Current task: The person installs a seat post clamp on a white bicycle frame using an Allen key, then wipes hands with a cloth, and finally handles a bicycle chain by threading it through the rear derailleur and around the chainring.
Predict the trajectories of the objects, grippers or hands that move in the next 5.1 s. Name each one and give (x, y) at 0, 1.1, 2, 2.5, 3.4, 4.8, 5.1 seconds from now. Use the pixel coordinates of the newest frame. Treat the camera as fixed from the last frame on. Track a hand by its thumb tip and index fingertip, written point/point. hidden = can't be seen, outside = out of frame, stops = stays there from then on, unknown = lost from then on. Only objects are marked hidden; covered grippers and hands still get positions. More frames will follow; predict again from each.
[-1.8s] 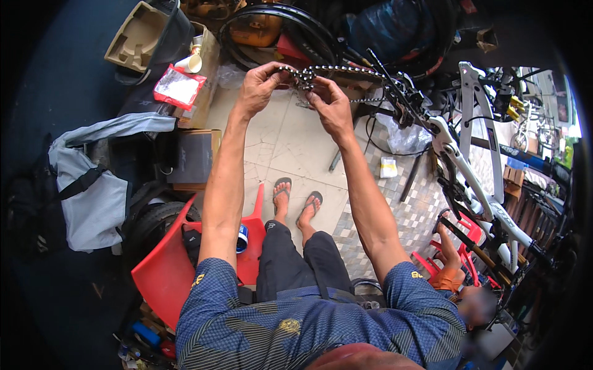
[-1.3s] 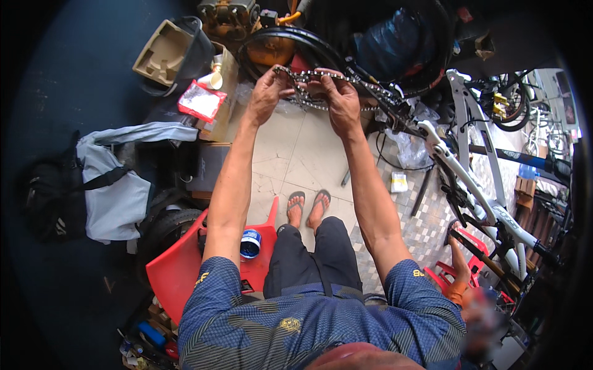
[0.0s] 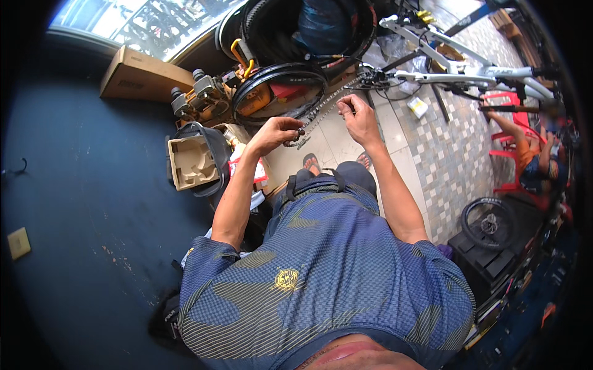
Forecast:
silver bicycle chain: (313, 117) (325, 108) (316, 119) (280, 118) (279, 113) (295, 105) (297, 100)
left hand: (297, 135)/(303, 125) (315, 113)/(317, 109) (291, 112)/(295, 107) (223, 112)/(231, 109) (211, 90)/(220, 88) (291, 118)/(290, 112) (273, 105)/(274, 101)
right hand: (339, 104)/(339, 104) (323, 115)/(320, 112) (303, 128)/(301, 136) (306, 124)/(304, 123) (283, 131)/(292, 118) (277, 71)/(281, 66) (286, 76)/(291, 67)

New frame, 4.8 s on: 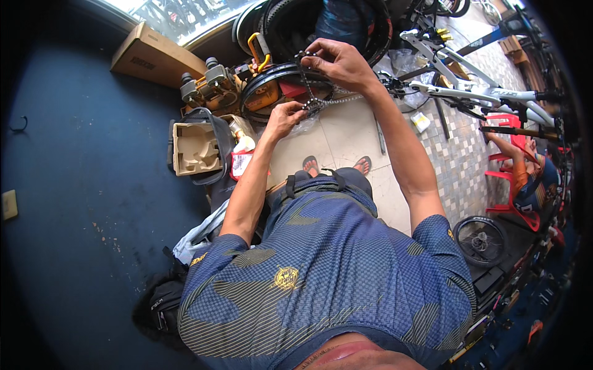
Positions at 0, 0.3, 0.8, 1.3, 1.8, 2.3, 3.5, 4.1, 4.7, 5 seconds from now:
silver bicycle chain: (313, 100) (316, 95) (301, 98) (298, 95) (294, 81) (299, 84) (305, 85) (297, 83) stops
left hand: (305, 114)/(304, 108) (290, 98)/(291, 94) (275, 92)/(271, 87) (255, 93)/(256, 88) (272, 73)/(287, 72) (283, 81)/(299, 70) (276, 53)/(284, 51) (235, 55)/(244, 55) (240, 54)/(250, 54) (243, 53)/(252, 54)
right hand: (305, 62)/(308, 59) (313, 69)/(317, 61) (308, 103)/(313, 93) (311, 117)/(307, 112) (308, 121)/(305, 113) (312, 78)/(311, 65) (332, 93)/(328, 82) (337, 120)/(338, 113) (325, 126)/(325, 118) (322, 120)/(324, 113)

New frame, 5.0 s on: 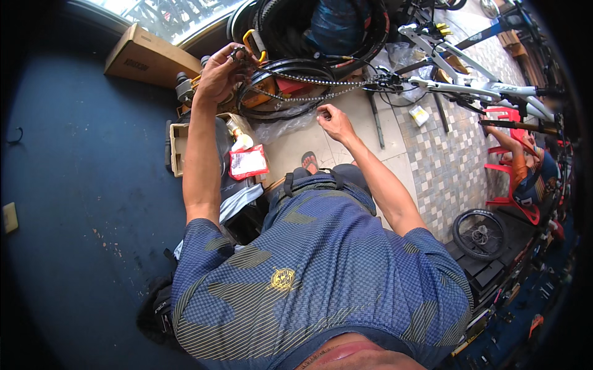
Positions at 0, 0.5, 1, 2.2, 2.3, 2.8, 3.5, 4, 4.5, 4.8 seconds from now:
silver bicycle chain: (292, 80) (298, 87) (309, 92) (315, 119) (315, 122) (318, 125) (323, 129) (335, 118) (325, 115) (336, 118)
left hand: (235, 52)/(245, 53) (245, 61)/(253, 60) (266, 62)/(272, 62) (273, 92)/(283, 102) (275, 97)/(284, 108) (286, 150)/(283, 156) (292, 152)/(290, 154) (303, 137)/(296, 139) (311, 131)/(311, 127) (316, 128)/(317, 125)
right hand: (318, 117)/(320, 109) (327, 102)/(331, 99) (337, 117)/(343, 115) (296, 139)/(294, 131) (295, 144)/(291, 137) (294, 151)/(290, 144) (343, 111)/(352, 101) (331, 119)/(342, 113) (322, 124)/(327, 115) (349, 117)/(348, 110)

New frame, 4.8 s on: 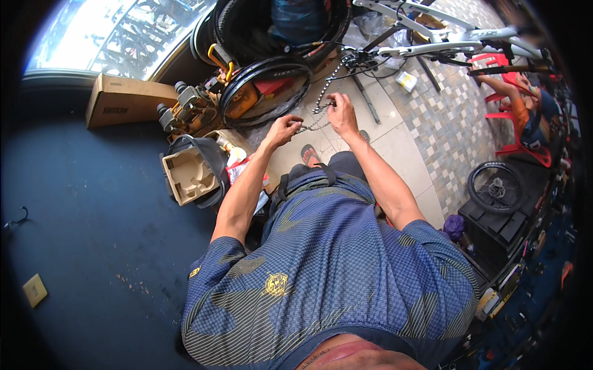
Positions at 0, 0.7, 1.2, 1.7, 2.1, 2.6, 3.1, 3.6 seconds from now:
silver bicycle chain: (318, 109) (342, 104) (337, 97) (320, 96) (331, 102) (345, 93) (331, 88) (302, 96)
left hand: (301, 124)/(302, 121) (329, 121)/(326, 109) (343, 105)/(336, 96) (329, 100)/(326, 101) (327, 103)/(323, 99) (332, 112)/(332, 99) (306, 99)/(312, 97) (249, 94)/(262, 95)
right hand: (330, 105)/(327, 98) (350, 101)/(350, 97) (346, 98)/(344, 94) (336, 118)/(334, 106) (354, 102)/(354, 99) (372, 87)/(372, 82) (305, 105)/(303, 92) (350, 93)/(336, 95)

